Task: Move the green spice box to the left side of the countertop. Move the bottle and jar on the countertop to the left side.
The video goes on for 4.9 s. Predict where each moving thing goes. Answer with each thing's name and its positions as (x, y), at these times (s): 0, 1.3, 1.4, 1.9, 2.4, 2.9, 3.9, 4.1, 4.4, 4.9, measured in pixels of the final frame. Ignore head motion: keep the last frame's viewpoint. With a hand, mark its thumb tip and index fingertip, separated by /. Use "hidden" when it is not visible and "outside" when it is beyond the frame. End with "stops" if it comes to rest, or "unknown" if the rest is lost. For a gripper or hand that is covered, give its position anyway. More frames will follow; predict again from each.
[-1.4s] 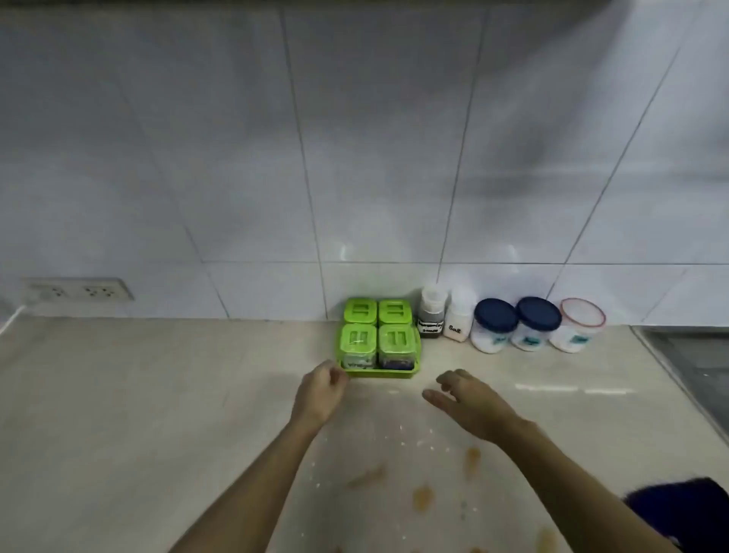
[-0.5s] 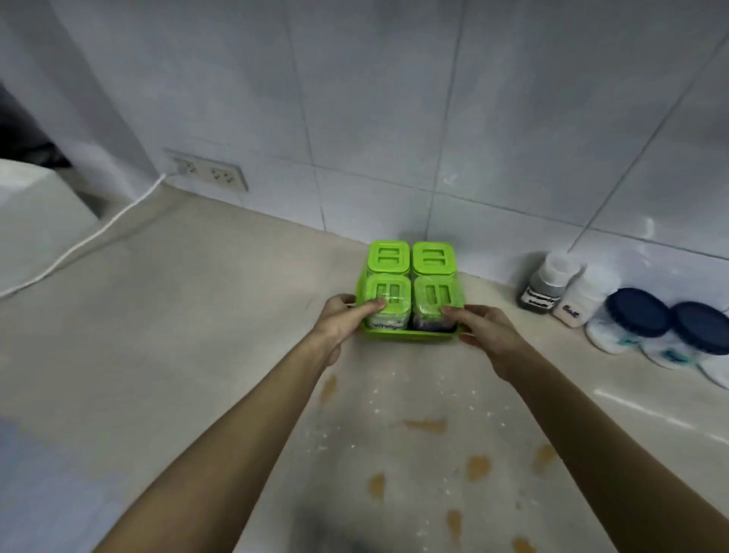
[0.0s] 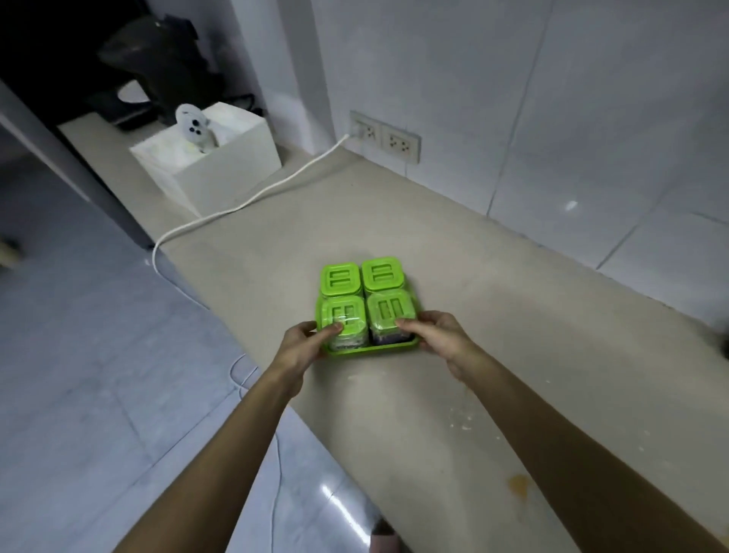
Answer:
green spice box set on tray: (367, 307) hidden hidden (351, 314) stops
dark spice bottle with black label: hidden outside outside (725, 340) (451, 279) (410, 268) (402, 269) stops
white salt bottle: outside outside outside outside (511, 278) (442, 266) stops
left hand: (341, 326)/(334, 329) outside outside outside (462, 276)/(462, 251) (418, 260)/(415, 238) outside stops
right hand: (397, 323)/(401, 320) outside outside outside (517, 276)/(519, 246) (441, 258)/(434, 232) outside outside outside outside

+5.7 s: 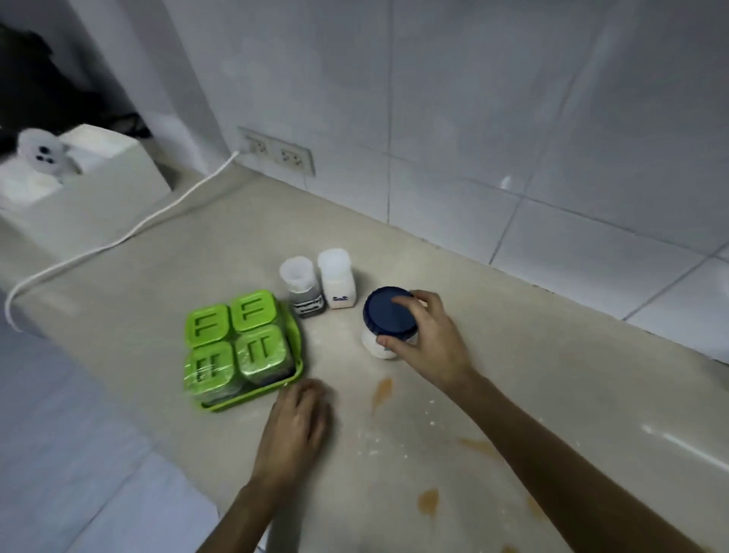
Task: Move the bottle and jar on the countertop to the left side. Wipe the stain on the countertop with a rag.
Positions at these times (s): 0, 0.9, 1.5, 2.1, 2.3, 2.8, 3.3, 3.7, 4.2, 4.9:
jar with navy lid: (388, 322) (318, 316) stops
jar with navy lid: outside outside outside outside (577, 359) (388, 312) (373, 311) stops
clear jar with red rim: outside outside outside outside (709, 392) (438, 316) (423, 309) stops
left hand: (324, 412)/(325, 397) (472, 433)/(484, 410) outside outside (610, 395)/(594, 331) (400, 328)/(388, 288) (384, 324)/(371, 293) outside outside outside
right hand: (377, 340)/(391, 300) (587, 404)/(612, 377) outside outside (684, 406)/(717, 372) (420, 337)/(439, 292) (410, 336)/(432, 293) outside outside outside

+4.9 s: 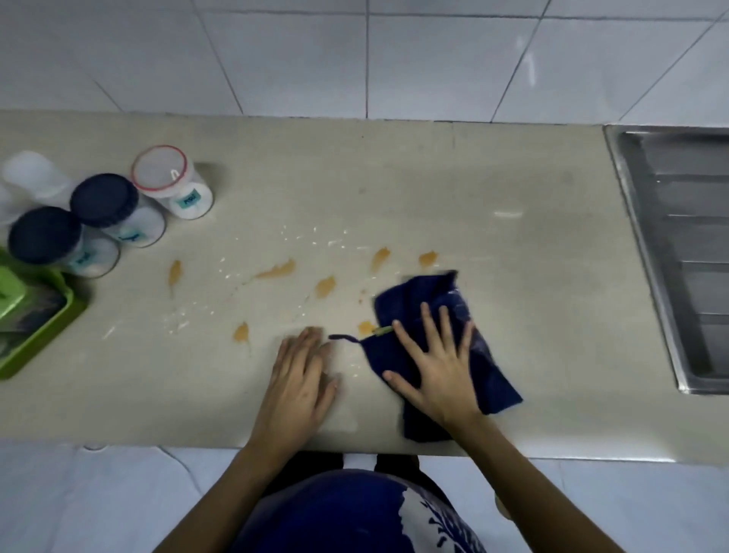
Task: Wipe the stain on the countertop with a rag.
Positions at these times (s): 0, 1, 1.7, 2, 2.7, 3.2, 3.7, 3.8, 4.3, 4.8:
navy blue rag: (439, 351) (300, 351) (350, 355) (281, 356) (267, 316) (370, 266) (270, 286) (361, 268) (401, 289) (525, 276)
left hand: (336, 375)/(327, 342) (156, 379)/(142, 348) (147, 370)/(126, 344) (149, 370)/(125, 340) (151, 369)/(127, 339) (147, 368)/(126, 339) (153, 369)/(134, 335) (171, 362)/(154, 327) (282, 322)/(266, 288) (285, 324)/(266, 288)
right hand: (387, 367)/(400, 319) (243, 371)/(248, 324) (262, 389)/(265, 345) (200, 385)/(199, 343) (177, 339)/(156, 306) (293, 277)/(297, 246) (237, 296)/(234, 263) (310, 281)/(316, 250) (340, 291)/(352, 258) (480, 271)/(496, 248)

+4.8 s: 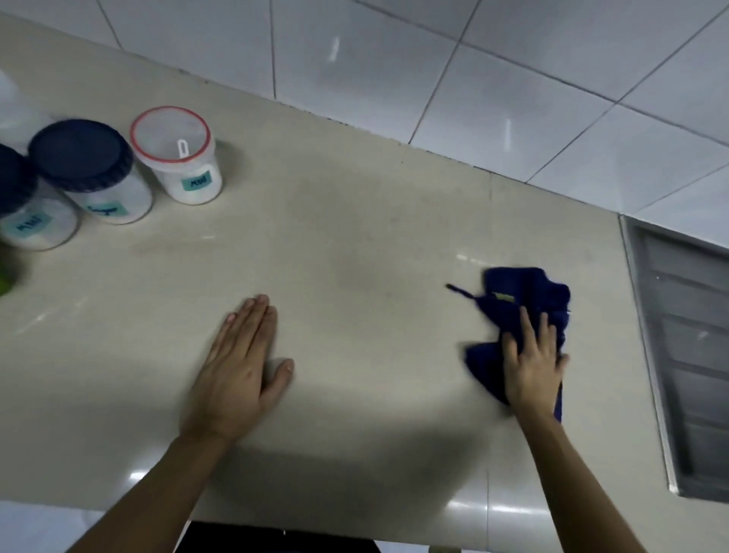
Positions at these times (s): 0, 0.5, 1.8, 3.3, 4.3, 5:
navy blue rag: (522, 339) (351, 301) (502, 386) (541, 406) (516, 426) (549, 429)
left hand: (287, 359)/(269, 309) (290, 360)/(272, 307) (286, 358)/(266, 308) (289, 363)/(266, 315) (412, 393)/(412, 353) (213, 371)/(209, 340)
right hand: (506, 336)/(520, 313) (341, 315)/(349, 277) (470, 394)/(482, 356) (536, 436)/(543, 401) (553, 481)/(555, 435) (344, 408)/(347, 376)

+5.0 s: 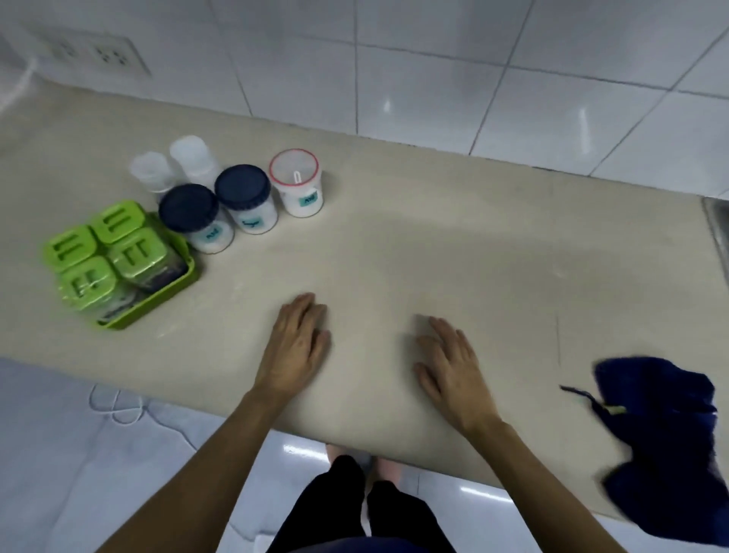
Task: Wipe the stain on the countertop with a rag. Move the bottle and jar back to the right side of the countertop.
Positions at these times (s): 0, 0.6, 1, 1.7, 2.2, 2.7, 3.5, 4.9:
dark spice bottle with black label: (156, 174) (156, 174) (156, 174) (156, 174) (156, 174) (156, 174) (156, 174) (264, 181)
jar with navy lid: (197, 218) (197, 218) (197, 218) (197, 218) (197, 218) (197, 218) (208, 225) (377, 196)
jar with navy lid: (246, 198) (246, 198) (263, 191) (547, 171) (571, 168) stops
clear jar with red rim: (297, 181) (297, 181) (319, 179) (612, 186) (606, 176) (619, 180) stops
left hand: (324, 331)/(318, 312) (261, 203)/(248, 156) (270, 201)/(265, 154) (565, 178)/(565, 143) (596, 171)/(594, 137) (431, 206)/(430, 194) (133, 189)/(122, 163) (268, 170)/(273, 139)
right hand: (423, 366)/(424, 342) (289, 203)/(294, 145) (314, 199)/(314, 140) (607, 192)/(636, 159) (607, 181)/(634, 149) (495, 211)/(503, 186) (187, 231)/(186, 185) (363, 207)/(380, 162)

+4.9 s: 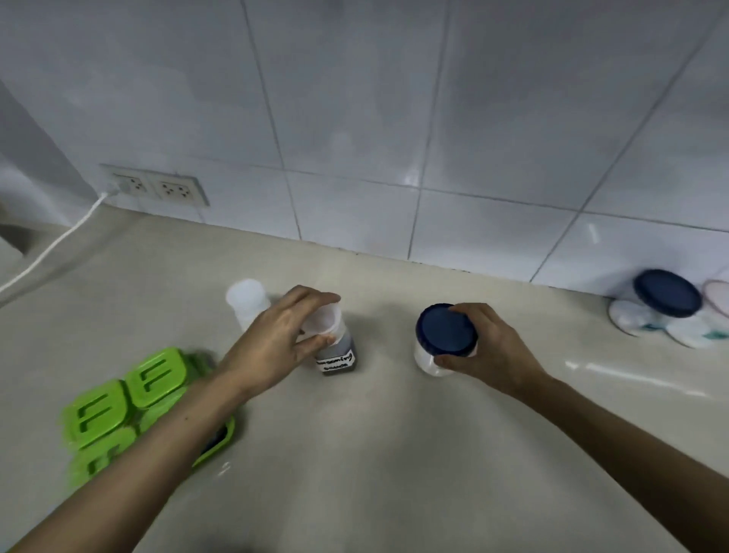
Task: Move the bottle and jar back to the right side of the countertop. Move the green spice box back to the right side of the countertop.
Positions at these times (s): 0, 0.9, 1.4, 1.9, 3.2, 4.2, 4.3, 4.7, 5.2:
green spice box set on tray: (148, 417) (148, 417) (148, 417) (148, 417) (148, 417) (148, 417) (148, 417) (148, 417) (194, 409)
dark spice bottle with black label: (330, 339) (557, 281) (567, 278) (559, 275) (559, 275) (559, 275) (559, 275) hidden hidden
white salt bottle: (249, 303) (249, 303) (249, 303) (249, 303) (452, 284) (511, 266) stops
jar with navy lid: (444, 339) (596, 291) (602, 291) (601, 292) (601, 292) (601, 292) (601, 292) hidden hidden
left hand: (339, 333)/(346, 296) (570, 275)/(577, 250) (579, 271)/(589, 246) (454, 384)/(453, 364) (376, 372)/(368, 352) (432, 373)/(426, 358) (387, 409)/(384, 389) outside (149, 457)/(124, 445)
right hand: (439, 364)/(454, 310) (596, 302)/(617, 270) (602, 303)/(621, 268) (535, 378)/(533, 353) (451, 278)/(457, 247) (486, 329)/(482, 300) (438, 361)/(436, 336) (208, 407)/(230, 383) (227, 406)/(249, 393)

